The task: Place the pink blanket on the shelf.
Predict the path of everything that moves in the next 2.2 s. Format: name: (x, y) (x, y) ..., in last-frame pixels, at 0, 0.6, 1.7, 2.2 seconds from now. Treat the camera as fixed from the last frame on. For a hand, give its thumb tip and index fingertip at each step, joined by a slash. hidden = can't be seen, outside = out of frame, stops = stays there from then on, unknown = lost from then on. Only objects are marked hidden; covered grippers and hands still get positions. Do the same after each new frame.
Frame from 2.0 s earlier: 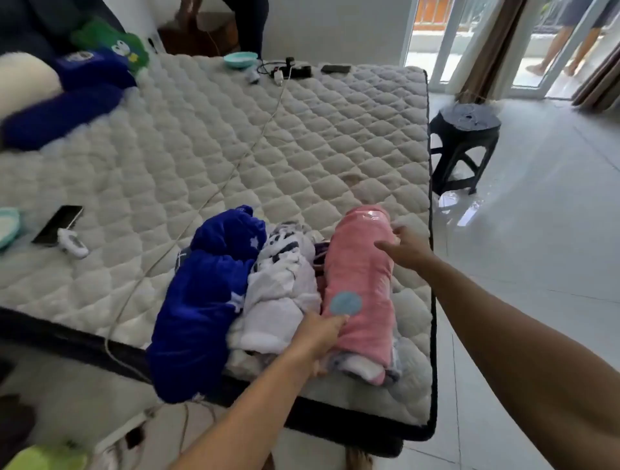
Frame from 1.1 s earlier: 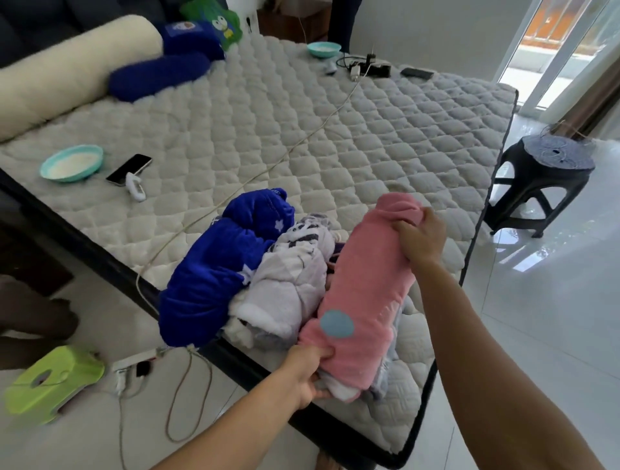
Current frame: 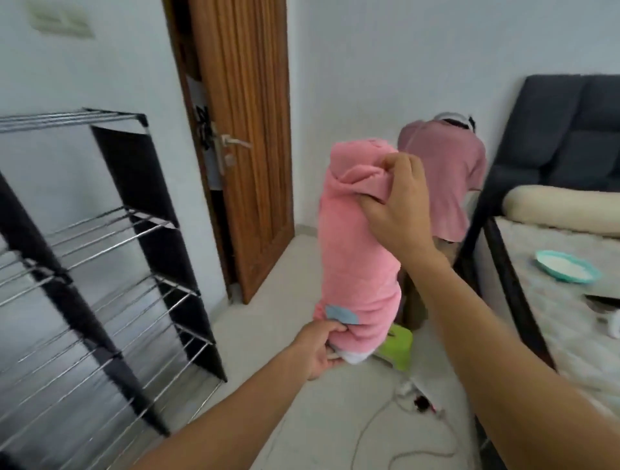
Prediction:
pink rolled blanket with blue dot: (356, 254) (172, 207) (142, 214) (137, 208)
left hand: (347, 332)/(348, 324) (194, 267)/(193, 262) (130, 217)/(126, 233) (118, 203)/(119, 202)
right hand: (365, 192)/(378, 172) (151, 157)/(155, 143) (114, 198)/(128, 180) (114, 185)/(122, 169)

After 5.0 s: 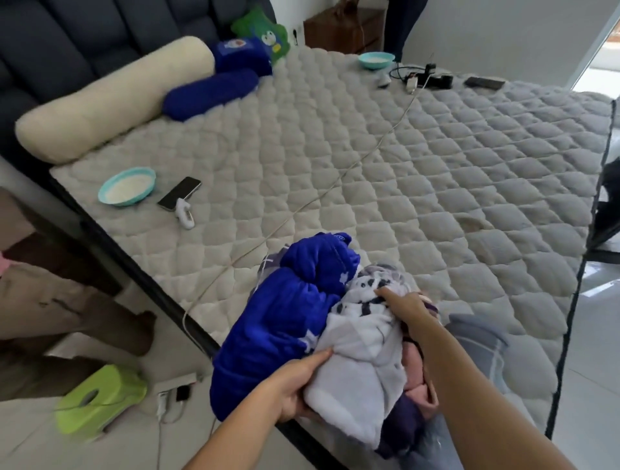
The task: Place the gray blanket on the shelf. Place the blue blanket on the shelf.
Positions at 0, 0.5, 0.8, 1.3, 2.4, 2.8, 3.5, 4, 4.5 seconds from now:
light gray patterned blanket: (363, 351) (368, 346) (248, 358) outside hidden hidden hidden hidden hidden
left hand: (334, 348)/(339, 367) (322, 360)/(328, 364) (185, 393)/(217, 389) outside unknown
right hand: (378, 288)/(403, 296) (394, 283)/(401, 280) (243, 278)/(287, 237) unknown

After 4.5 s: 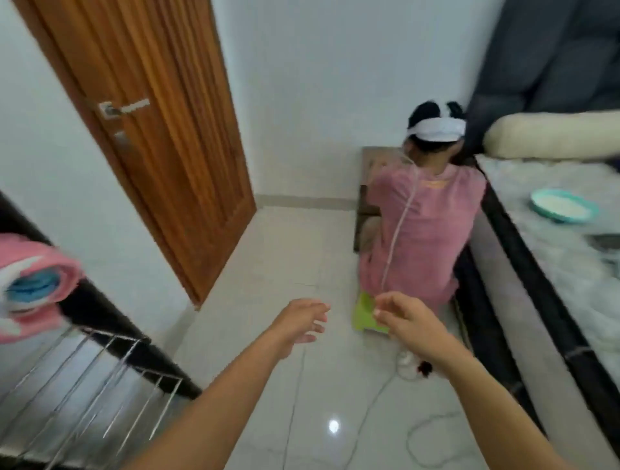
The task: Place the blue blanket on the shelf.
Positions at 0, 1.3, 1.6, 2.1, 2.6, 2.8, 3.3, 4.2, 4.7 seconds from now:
royal blue rolled blanket: hidden outside outside outside outside outside (431, 375) outside outside
left hand: (331, 308)/(330, 311) outside outside outside outside outside outside outside outside
right hand: (372, 317)/(370, 309) outside outside outside outside outside (481, 392)/(484, 378) outside outside

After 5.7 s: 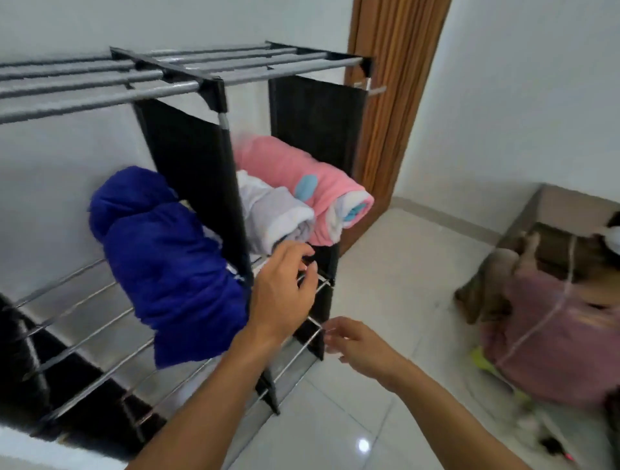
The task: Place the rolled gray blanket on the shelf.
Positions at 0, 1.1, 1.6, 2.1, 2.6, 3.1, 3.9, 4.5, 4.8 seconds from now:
gray rolled blanket with white lines: hidden hidden hidden hidden hidden hidden outside (247, 386) (91, 364)

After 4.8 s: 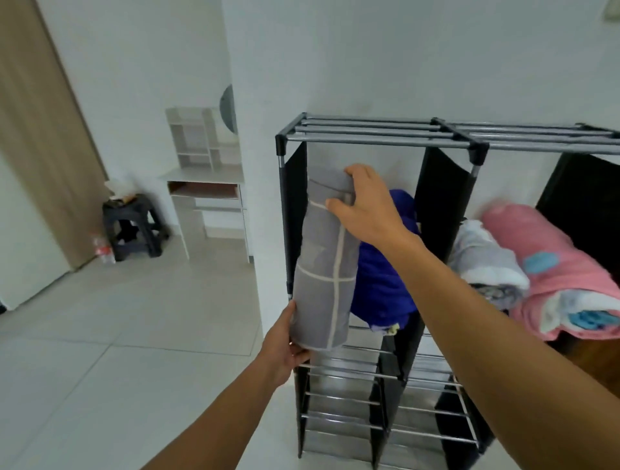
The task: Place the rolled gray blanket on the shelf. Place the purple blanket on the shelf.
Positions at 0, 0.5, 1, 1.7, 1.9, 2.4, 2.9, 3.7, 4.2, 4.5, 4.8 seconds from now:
gray rolled blanket with white lines: (325, 260) (325, 243) (323, 254) stops
left hand: (296, 303)/(300, 311) (310, 285)/(314, 296) (316, 275)/(318, 286) (334, 345)/(334, 349) (421, 408)/(419, 411) unknown
right hand: (330, 198)/(342, 173) (318, 187)/(334, 164) (313, 231)/(330, 215) (376, 278)/(370, 273) (492, 397)/(481, 385) unknown

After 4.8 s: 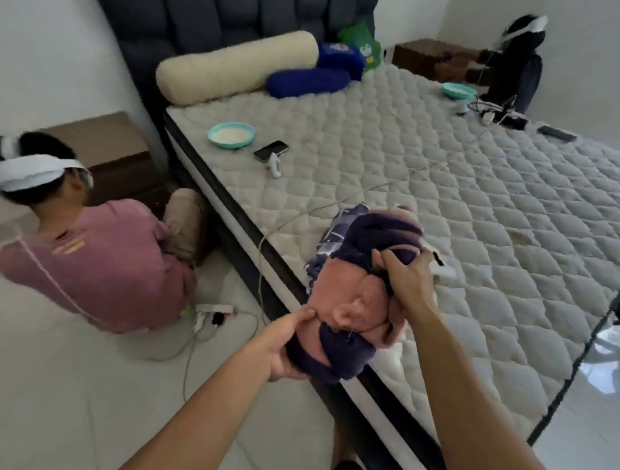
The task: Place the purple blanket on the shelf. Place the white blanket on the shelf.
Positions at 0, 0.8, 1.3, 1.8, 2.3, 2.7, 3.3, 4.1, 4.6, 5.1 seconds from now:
purple and salmon rolled blanket: (356, 296) outside outside outside outside outside outside hidden hidden hidden
white blanket with black spots: (436, 264) (436, 264) (436, 264) (436, 264) (436, 264) (436, 264) (436, 264) (436, 264) (436, 264) (395, 242)
left hand: (320, 312)/(324, 328) outside outside outside outside outside outside (214, 379)/(219, 380) (337, 301)/(330, 306) (359, 277)/(356, 282)
right hand: (383, 249)/(409, 245) outside outside outside outside outside outside (269, 372)/(279, 370) (391, 303)/(393, 313) (390, 263)/(402, 280)

